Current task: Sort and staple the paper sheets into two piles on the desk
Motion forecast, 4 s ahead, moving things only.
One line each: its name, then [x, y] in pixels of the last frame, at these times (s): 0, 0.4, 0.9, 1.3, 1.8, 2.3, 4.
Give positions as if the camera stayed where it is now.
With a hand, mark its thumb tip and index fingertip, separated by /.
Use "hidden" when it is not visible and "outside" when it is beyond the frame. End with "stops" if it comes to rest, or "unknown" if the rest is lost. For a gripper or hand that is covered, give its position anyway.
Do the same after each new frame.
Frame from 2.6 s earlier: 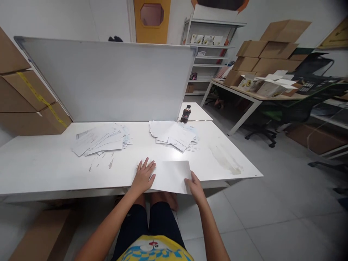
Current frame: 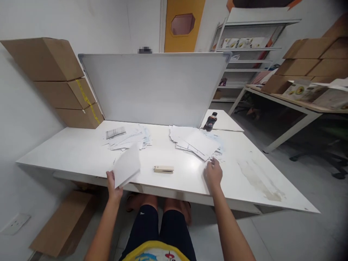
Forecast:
blank white paper sheets: [127, 166] [144, 187] [147, 184] [170, 192] [200, 181] [197, 179] [205, 142]
left hand: [110, 169]/[118, 169] [134, 186]/[133, 185] [138, 190]/[138, 184] [155, 198]/[153, 187] [172, 174]/[173, 163] [168, 169]/[169, 162] [173, 179]/[176, 165]

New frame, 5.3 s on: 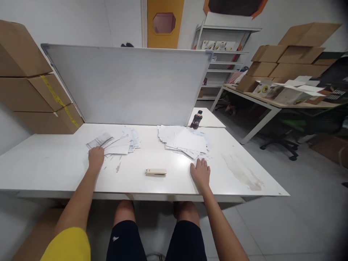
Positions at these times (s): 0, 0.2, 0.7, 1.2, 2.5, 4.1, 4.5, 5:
paper sheets with dark printed band: [101, 142] [106, 149] [150, 194] [169, 198] [183, 184] [192, 143] stops
left hand: [103, 151]/[106, 153] [106, 160]/[108, 164] [137, 199]/[139, 198] [167, 212]/[168, 222] [159, 176]/[162, 165] [154, 179]/[163, 168] [151, 172]/[156, 162] [111, 147]/[108, 148]
right hand: [193, 164]/[199, 159] [193, 164]/[198, 159] [181, 214]/[165, 202] [186, 212]/[182, 203] [208, 196]/[200, 190] [205, 147]/[206, 145] [197, 169]/[207, 166] [196, 169]/[206, 165]

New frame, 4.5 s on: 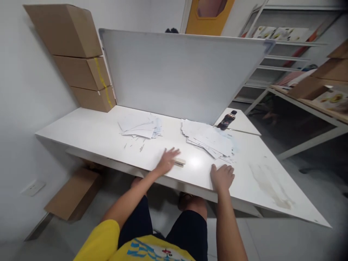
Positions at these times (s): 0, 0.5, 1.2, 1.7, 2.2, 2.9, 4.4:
paper sheets with printed columns: hidden [129, 122] [144, 159] [152, 166] [159, 174] [162, 172] [207, 176]
left hand: [170, 156]/[176, 149] [137, 128]/[134, 128] [142, 169]/[143, 169] [151, 175]/[151, 174] [159, 185]/[157, 182] [163, 189]/[161, 188] unknown
right hand: [215, 166]/[227, 166] [214, 166]/[226, 165] [217, 169]/[214, 167] [205, 178]/[201, 178] [179, 183]/[175, 183] [183, 184]/[184, 181] [222, 180]/[219, 175]

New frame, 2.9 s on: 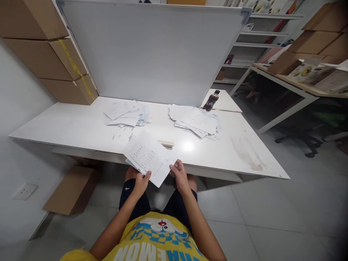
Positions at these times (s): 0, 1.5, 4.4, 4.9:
paper sheets with printed columns: [150, 157] [192, 155] [188, 151] [188, 152]
right hand: [170, 165]/[172, 162] [206, 156]/[204, 152] [204, 154]/[201, 150] [203, 154]/[201, 152]

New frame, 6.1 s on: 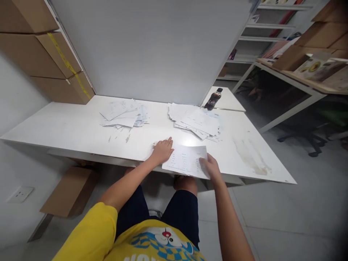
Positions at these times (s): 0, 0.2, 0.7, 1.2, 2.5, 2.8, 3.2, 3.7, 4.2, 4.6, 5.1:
paper sheets with printed columns: [185, 160] [189, 156] [193, 116] [190, 115] stops
paper sheets with handwritten notes: hidden hidden [113, 109] [113, 109] [113, 109] [113, 109] [113, 109] [118, 109] [119, 109] [119, 109] [111, 123]
left hand: [173, 149]/[173, 142] [172, 148]/[170, 144] [169, 148]/[167, 147] [166, 145]/[166, 141] [114, 118]/[111, 116] [113, 117]/[113, 117] [113, 118]/[109, 116] [109, 117]/[110, 118] [110, 116]/[110, 117] [110, 116]/[110, 117] [105, 131]/[112, 135]
right hand: [201, 158]/[199, 155] [206, 151]/[203, 149] [206, 122]/[210, 118] [192, 142]/[194, 137] [190, 140]/[194, 136] [190, 140]/[194, 135] [190, 139]/[194, 134] [190, 139]/[194, 134] [190, 139]/[194, 134] [190, 139]/[194, 134] [190, 144]/[197, 137]

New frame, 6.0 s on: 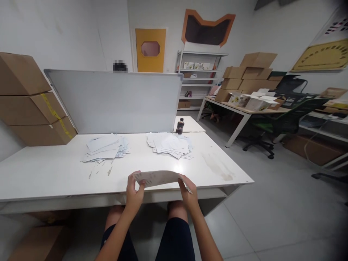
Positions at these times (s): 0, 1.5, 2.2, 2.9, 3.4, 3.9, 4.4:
paper sheets with handwritten notes: [160, 178] [171, 185] [166, 184] [177, 168] [171, 144] stops
left hand: [141, 180]/[140, 172] [148, 178]/[151, 171] [147, 180]/[153, 170] [151, 183]/[154, 171] [153, 186]/[155, 173] [110, 153]/[102, 146] [105, 155]/[104, 156]
right hand: [178, 179]/[173, 175] [187, 194]/[186, 189] [183, 193]/[182, 187] [194, 177]/[192, 173] [183, 159]/[190, 154] [176, 169]/[181, 164] [175, 168]/[180, 163]

